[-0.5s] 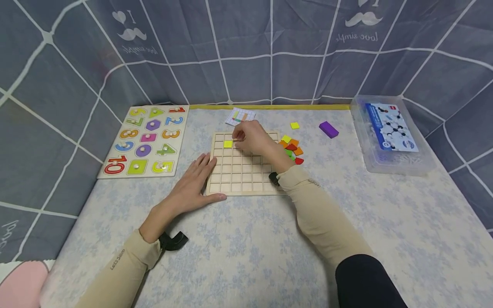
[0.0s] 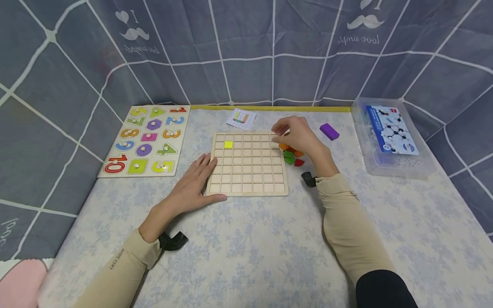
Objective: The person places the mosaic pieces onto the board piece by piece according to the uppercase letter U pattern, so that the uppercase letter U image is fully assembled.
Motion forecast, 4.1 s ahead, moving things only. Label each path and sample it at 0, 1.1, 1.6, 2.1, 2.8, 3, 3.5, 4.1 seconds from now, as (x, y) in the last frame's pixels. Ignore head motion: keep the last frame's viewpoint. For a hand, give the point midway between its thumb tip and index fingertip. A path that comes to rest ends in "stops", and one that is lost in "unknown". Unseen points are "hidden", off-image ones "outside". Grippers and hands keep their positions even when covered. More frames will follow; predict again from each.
orange square tile: (283, 146) (264, 148) (255, 158) stops
red quarter-circle tile: (291, 150) (291, 150) (291, 150) (291, 150) (291, 150) (292, 148) (288, 145) (280, 143)
right hand: (270, 136) (259, 150) (250, 160) (255, 159) (291, 144) (291, 146) (285, 144) (277, 143)

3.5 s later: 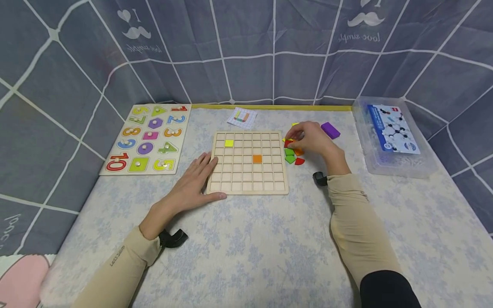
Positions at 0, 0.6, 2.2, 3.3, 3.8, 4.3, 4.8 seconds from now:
red quarter-circle tile: (288, 144) (280, 141) (256, 166) stops
orange square tile: (296, 142) (296, 142) (296, 142) (296, 142) (297, 143) (285, 136) (259, 147)
right hand: (285, 143) (278, 142) (253, 167) (293, 136) (295, 144) (282, 139) (256, 149)

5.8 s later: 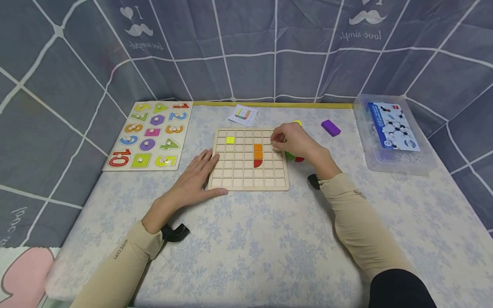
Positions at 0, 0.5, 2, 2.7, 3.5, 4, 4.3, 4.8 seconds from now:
orange square tile: hidden (299, 150) (264, 136) (257, 140) stops
yellow square tile: (298, 122) (298, 122) (298, 122) (298, 122) (297, 124) (296, 125) (294, 126) (267, 127)
right hand: (270, 144) (298, 148) (262, 139) (256, 140) (276, 123) (294, 124) (292, 126) (264, 129)

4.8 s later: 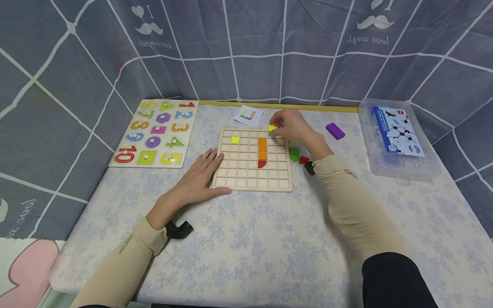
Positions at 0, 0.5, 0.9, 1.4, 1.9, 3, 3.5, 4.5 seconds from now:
yellow square tile: (273, 128) (244, 138) (235, 145) stops
yellow square tile: (293, 138) (293, 138) (293, 138) (293, 138) hidden (293, 137) (282, 128) (233, 155)
right hand: (269, 130) (240, 140) (231, 147) (231, 149) (249, 138) (291, 137) (280, 130) (231, 154)

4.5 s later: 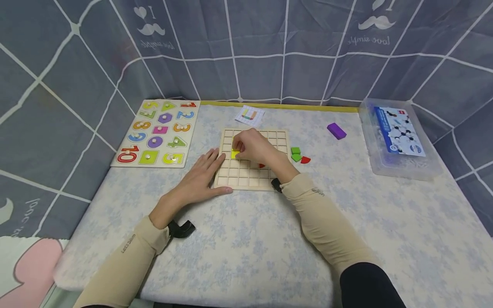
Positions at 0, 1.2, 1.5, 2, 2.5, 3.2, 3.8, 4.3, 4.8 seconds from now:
green square tile: (296, 151) (296, 151) (296, 150) (296, 149) (292, 146) (251, 160) (245, 163) stops
right hand: (232, 154) (291, 145) (293, 148) (294, 150) (288, 148) (248, 161) (241, 165) (249, 163) (277, 151)

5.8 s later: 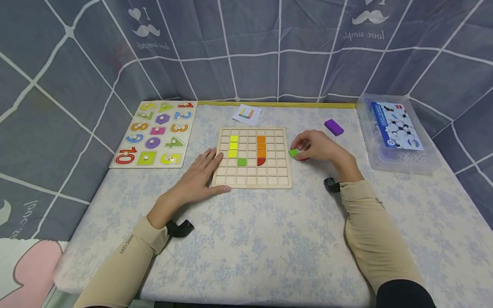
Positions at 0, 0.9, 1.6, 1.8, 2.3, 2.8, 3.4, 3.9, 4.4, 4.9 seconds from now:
green square tile: (294, 153) (278, 152) (251, 159) stops
right hand: (292, 153) (276, 153) (248, 162) (248, 162) (248, 164) (251, 160) (287, 151) (305, 154) stops

